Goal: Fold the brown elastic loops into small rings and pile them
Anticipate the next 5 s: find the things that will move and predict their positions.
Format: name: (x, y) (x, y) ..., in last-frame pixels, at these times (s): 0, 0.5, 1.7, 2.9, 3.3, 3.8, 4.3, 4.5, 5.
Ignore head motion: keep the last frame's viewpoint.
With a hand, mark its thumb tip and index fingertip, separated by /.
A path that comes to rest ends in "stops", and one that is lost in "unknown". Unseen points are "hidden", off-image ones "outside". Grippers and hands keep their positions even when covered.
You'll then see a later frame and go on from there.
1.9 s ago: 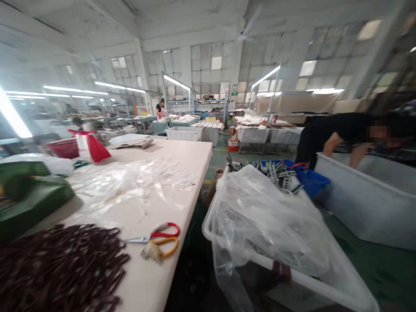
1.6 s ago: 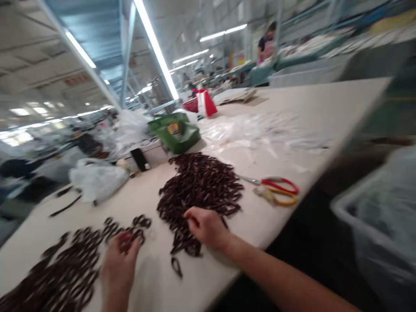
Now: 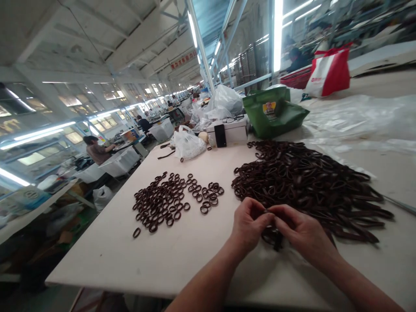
brown elastic loop: (268, 215) (277, 221) (273, 215) hidden hidden hidden hidden hidden hidden
brown elastic loop: hidden hidden hidden (260, 215) (266, 216) (267, 215) (267, 218) (266, 218) (269, 218)
left hand: (272, 215)/(261, 212) (276, 226)/(269, 224) (263, 216)/(260, 216) (260, 212)/(248, 208) (275, 223)/(264, 211) (270, 217)/(260, 216) (267, 220)/(259, 221) (264, 216)/(258, 217) (263, 217)/(261, 219)
right hand: (274, 217)/(268, 213) (279, 218)/(272, 219) (281, 215)/(280, 215) (271, 219)/(266, 204) (267, 225)/(260, 204) (274, 220)/(262, 209) (277, 221)/(270, 221) (278, 225)/(274, 225) (280, 221)/(278, 221)

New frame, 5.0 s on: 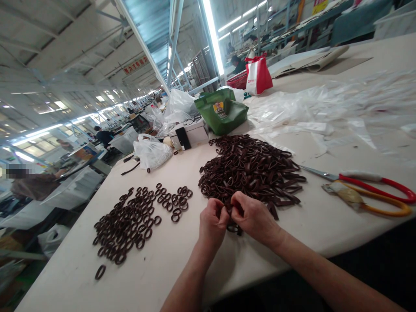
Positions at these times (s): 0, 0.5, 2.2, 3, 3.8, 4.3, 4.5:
brown elastic loop: (228, 208) (219, 209) hidden hidden hidden hidden hidden
brown elastic loop: hidden hidden hidden hidden (217, 221) (220, 209) (225, 209)
left hand: (224, 209)/(223, 211) (212, 203)/(211, 205) unknown
right hand: (236, 207)/(234, 208) (236, 202)/(231, 200) unknown

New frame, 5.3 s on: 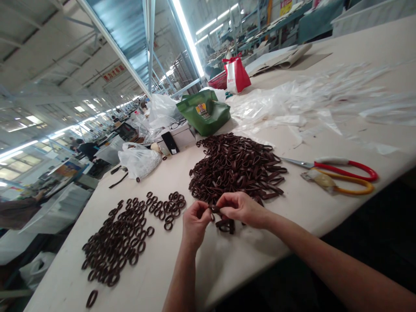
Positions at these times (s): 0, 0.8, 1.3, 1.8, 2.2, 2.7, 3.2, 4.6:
brown elastic loop: (214, 211) (217, 207) (215, 208) (160, 209) hidden hidden hidden hidden
brown elastic loop: hidden hidden hidden (210, 214) (211, 215) (211, 211) (217, 207) (216, 206)
left hand: (211, 210)/(209, 213) (213, 211)/(211, 211) (207, 208)/(206, 209) (169, 202)/(164, 205) (208, 216)/(207, 220) (214, 212)/(212, 212) (220, 211)/(213, 216) (212, 209)/(210, 209)
right hand: (222, 211)/(218, 213) (225, 205)/(219, 203) (220, 206)/(216, 206) (226, 195)/(224, 196) (227, 195)/(224, 197) (218, 210)/(208, 204) (224, 206)/(215, 204) (222, 205)/(218, 207)

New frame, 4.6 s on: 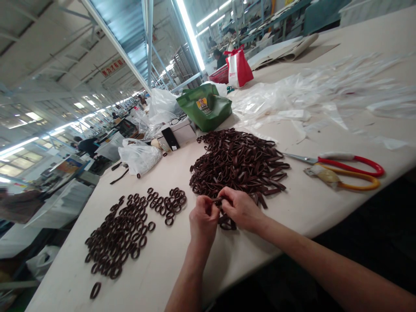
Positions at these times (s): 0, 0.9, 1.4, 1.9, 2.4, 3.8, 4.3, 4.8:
brown elastic loop: hidden (217, 205) (218, 208) (216, 209) (219, 201) (157, 183) hidden hidden
brown elastic loop: hidden (227, 227) (227, 227) (227, 227) (227, 227) (230, 227) (214, 207) (219, 210)
left hand: (213, 205)/(211, 205) (217, 211)/(210, 216) (221, 214)/(215, 216) (214, 207)/(213, 209) (216, 207)/(214, 210) (231, 228)/(223, 229) (223, 208)/(211, 214) (221, 214)/(216, 215)
right hand: (223, 201)/(219, 202) (224, 200)/(216, 198) (224, 205)/(220, 207) (223, 211)/(223, 214) (226, 202)/(221, 202) (229, 188)/(226, 189) (220, 202)/(215, 205) (224, 205)/(223, 208)

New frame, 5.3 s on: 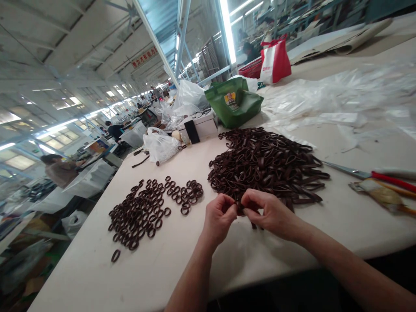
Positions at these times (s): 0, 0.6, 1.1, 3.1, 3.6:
left hand: (237, 206)/(234, 208) (236, 204)/(234, 205) (217, 195)/(214, 199) (244, 205)/(233, 204) (236, 204)/(234, 205)
right hand: (246, 210)/(247, 212) (248, 200)/(242, 201) (257, 188)/(250, 184) (239, 209)/(240, 205) (250, 201)/(243, 199)

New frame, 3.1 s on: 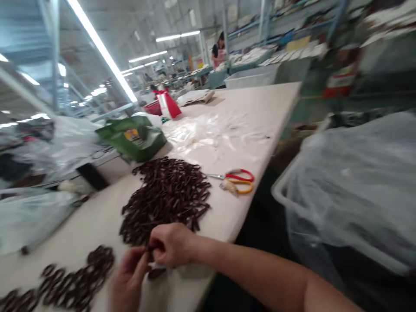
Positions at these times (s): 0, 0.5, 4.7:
left hand: (150, 251)/(143, 256) (144, 255)/(143, 256) (102, 269)/(102, 264)
right hand: (150, 257)/(149, 252) (159, 240)/(152, 242) unknown

